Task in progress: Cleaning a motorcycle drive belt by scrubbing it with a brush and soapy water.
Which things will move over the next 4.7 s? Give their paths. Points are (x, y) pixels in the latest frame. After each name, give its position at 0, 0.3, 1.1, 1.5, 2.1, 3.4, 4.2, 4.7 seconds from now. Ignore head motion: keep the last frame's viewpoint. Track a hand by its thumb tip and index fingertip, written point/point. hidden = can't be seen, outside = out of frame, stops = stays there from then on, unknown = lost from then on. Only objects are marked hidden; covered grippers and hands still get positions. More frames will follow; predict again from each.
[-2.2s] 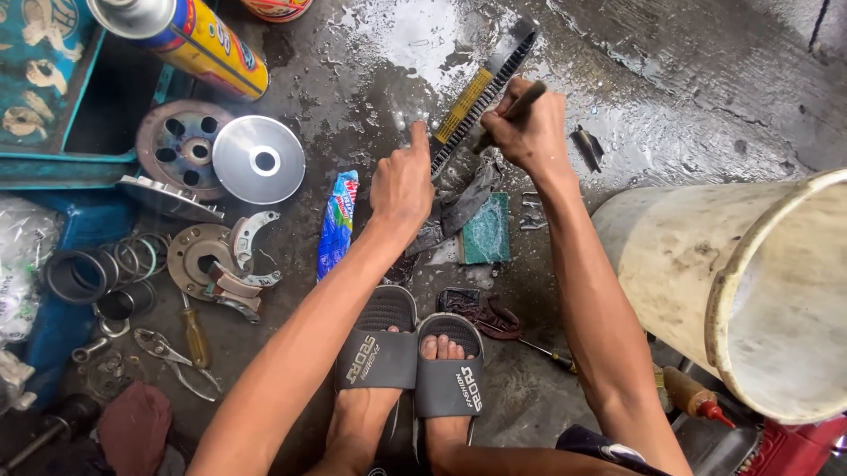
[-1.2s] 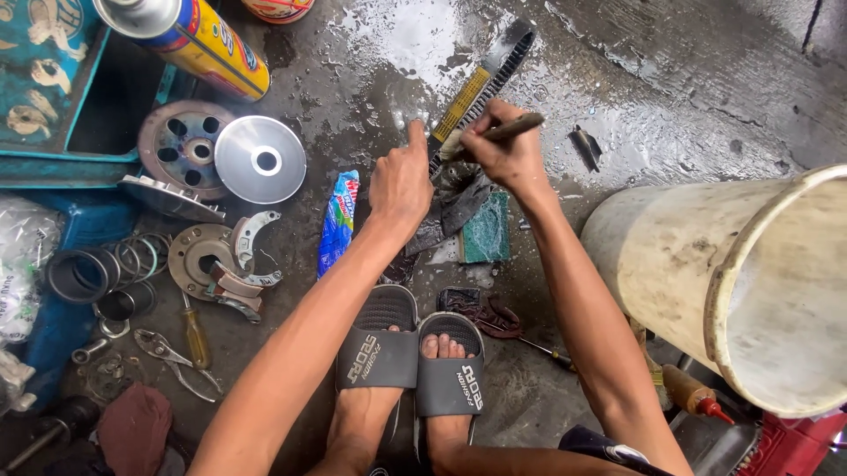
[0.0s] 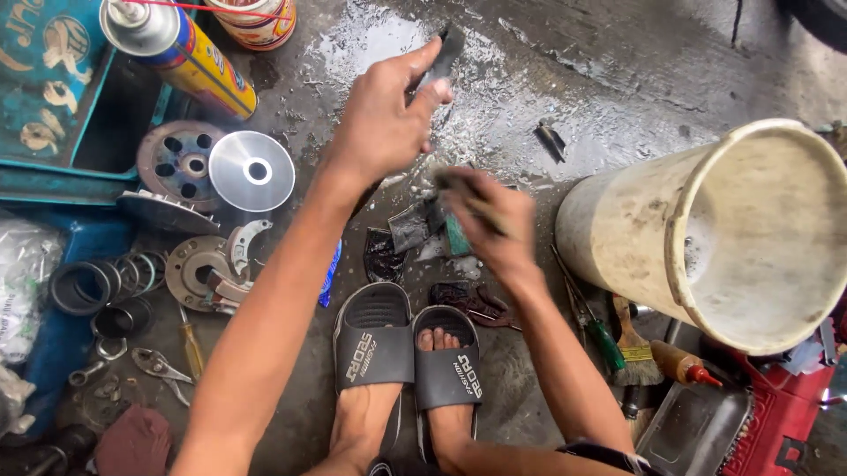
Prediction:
black toothed drive belt: (426, 86) (397, 115) (437, 159) (445, 138) (434, 144) (429, 155) (429, 155) (424, 162)
dark-handled paintbrush: (472, 202) (809, 208) (650, 196) (473, 169) (457, 173) (455, 164) (457, 143) (460, 155)
left hand: (432, 87)/(429, 36) (396, 58)/(391, 18) (450, 133)/(438, 100) (443, 153)/(432, 128) (411, 190)/(425, 146) (407, 195)/(419, 124) (407, 197)/(422, 128) (408, 200)/(413, 128)
right hand: (482, 186)/(488, 166) (778, 212)/(805, 192) (570, 183)/(576, 157) (444, 169)/(447, 164) (450, 176)/(451, 176) (448, 175)/(432, 165) (442, 145)/(447, 143) (444, 156)/(446, 150)

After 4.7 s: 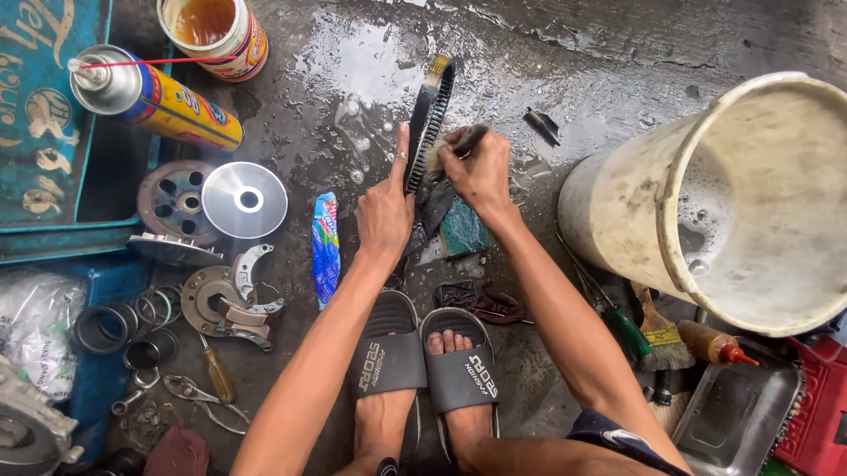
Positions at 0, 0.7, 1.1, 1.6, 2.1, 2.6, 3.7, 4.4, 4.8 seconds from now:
black toothed drive belt: (418, 159) (414, 168) (406, 157) (360, 183) (419, 173) (418, 150) (408, 165) (404, 130) (415, 121)
dark-handled paintbrush: (455, 147) (443, 170) (438, 175) (456, 176) (464, 182) (454, 143) (445, 126) (436, 114) (459, 110)
left hand: (410, 197)/(402, 127) (406, 204)/(392, 135) (408, 225)/(388, 203) (359, 275)/(362, 211) (453, 68)/(441, 44) (425, 112)/(420, 91) (412, 118)/(408, 100) (411, 119)/(409, 106) (415, 127)/(411, 99)
right hand: (440, 150)/(440, 144) (427, 176)/(424, 169) (424, 179)/(421, 170) (434, 185)/(431, 171) (441, 180)/(439, 164) (444, 150)/(430, 138) (445, 132)/(431, 122) (435, 120)/(425, 110) (446, 123)/(442, 107)

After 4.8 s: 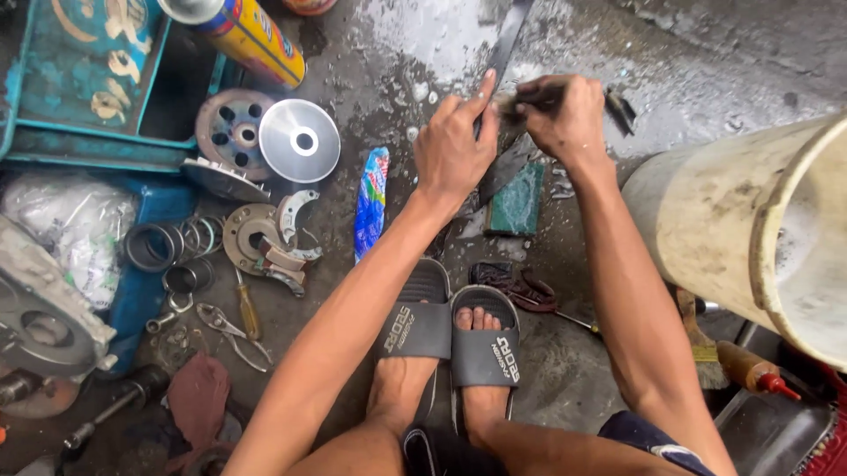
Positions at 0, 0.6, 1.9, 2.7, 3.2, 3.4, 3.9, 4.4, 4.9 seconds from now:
black toothed drive belt: (487, 103) (480, 122) (478, 130) (439, 156) (440, 123) (501, 103) (515, 95) (494, 107) (475, 110)
dark-handled paintbrush: (536, 98) (532, 87) (497, 141) (494, 158) (702, 209) outside (795, 183) (607, 111) (519, 119)
left hand: (486, 110)/(488, 79) (475, 109)/(479, 81) (468, 111)/(473, 94) (419, 283)/(413, 275) (545, 43)/(550, 77) outside/(572, 53) (552, 42)/outside (517, 33)/(520, 7) (486, 44)/(475, 15)
right hand: (519, 110)/(518, 92) (511, 99)/(513, 85) (481, 158)/(480, 148) (478, 168)/(478, 160) (696, 197)/(720, 171) outside (775, 213)/(784, 181) (559, 107)/(559, 93) (501, 122)/(494, 123)

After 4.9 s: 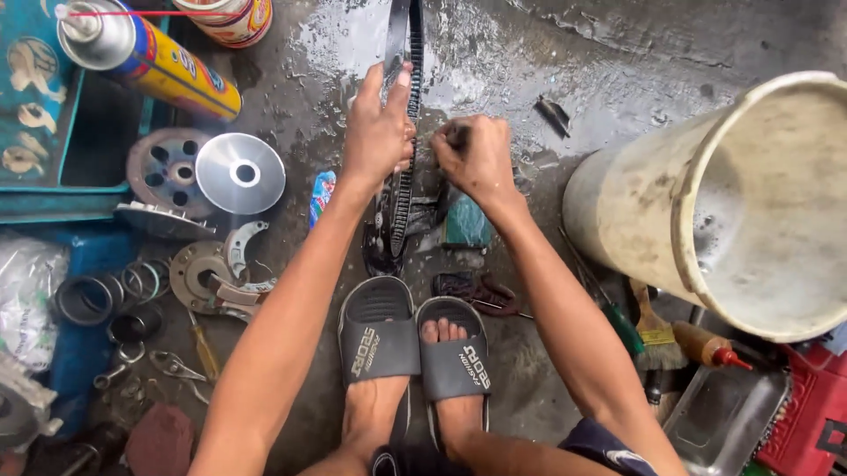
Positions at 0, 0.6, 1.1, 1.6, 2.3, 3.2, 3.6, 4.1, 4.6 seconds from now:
dark-handled paintbrush: (457, 136) (440, 136) (450, 133) (445, 154) (454, 132) (450, 103) (465, 101) (457, 90) (454, 85)
left hand: (407, 70)/(399, 43) (411, 75)/(400, 52) (404, 82)/(407, 61) (402, 91)/(408, 77) (407, 96)/(388, 78) (412, 114)/(399, 94) (408, 176)/(385, 138) (394, 180)/(384, 137) (394, 184)/(384, 139)
right hand: (440, 141)/(433, 142) (433, 136)/(428, 148) (433, 130)/(425, 131) (445, 154)/(431, 154) (437, 144)/(445, 144) (441, 117)/(442, 117) (450, 107)/(447, 111) (448, 94)/(443, 99) (445, 88)/(440, 96)

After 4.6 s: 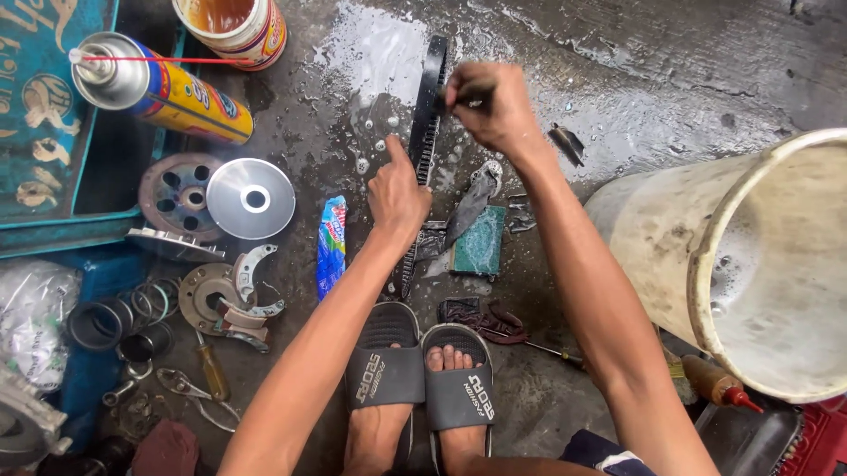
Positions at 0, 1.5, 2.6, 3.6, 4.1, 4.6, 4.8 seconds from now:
black toothed drive belt: (421, 156) (419, 163) (422, 168) (431, 174) (436, 133) (435, 139) (428, 134)
dark-handled paintbrush: (467, 95) (457, 151) (456, 175) (464, 212) (481, 151) (473, 131) (483, 133)
left hand: (403, 191)/(394, 147) (425, 190)/(403, 155) (409, 218)/(402, 183) (438, 164)/(451, 168) (439, 128)/(432, 118) (424, 138)/(425, 132) (441, 137)/(418, 129)
right hand: (458, 97)/(452, 106) (454, 168)/(441, 178) (445, 193)/(447, 191) (443, 227)/(440, 222) (460, 160)/(457, 160) (461, 140)/(459, 143) (469, 142)/(464, 138)

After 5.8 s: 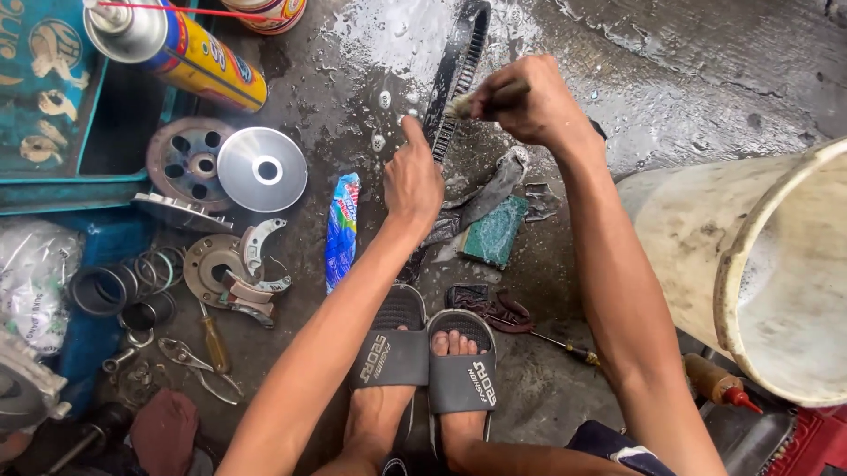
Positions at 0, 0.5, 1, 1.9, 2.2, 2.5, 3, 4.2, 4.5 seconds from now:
dark-handled paintbrush: (490, 98) (495, 97) (500, 70) (488, 93) (491, 114) (482, 130) (496, 107) (480, 135) (502, 107)
right hand: (490, 109)/(475, 101) (478, 98)/(479, 99) (478, 77)/(473, 79) (489, 107)/(468, 114) (488, 103)/(476, 116) (482, 128)/(476, 129) (481, 108)/(482, 106) (467, 140)/(468, 139) (470, 110)/(475, 112)

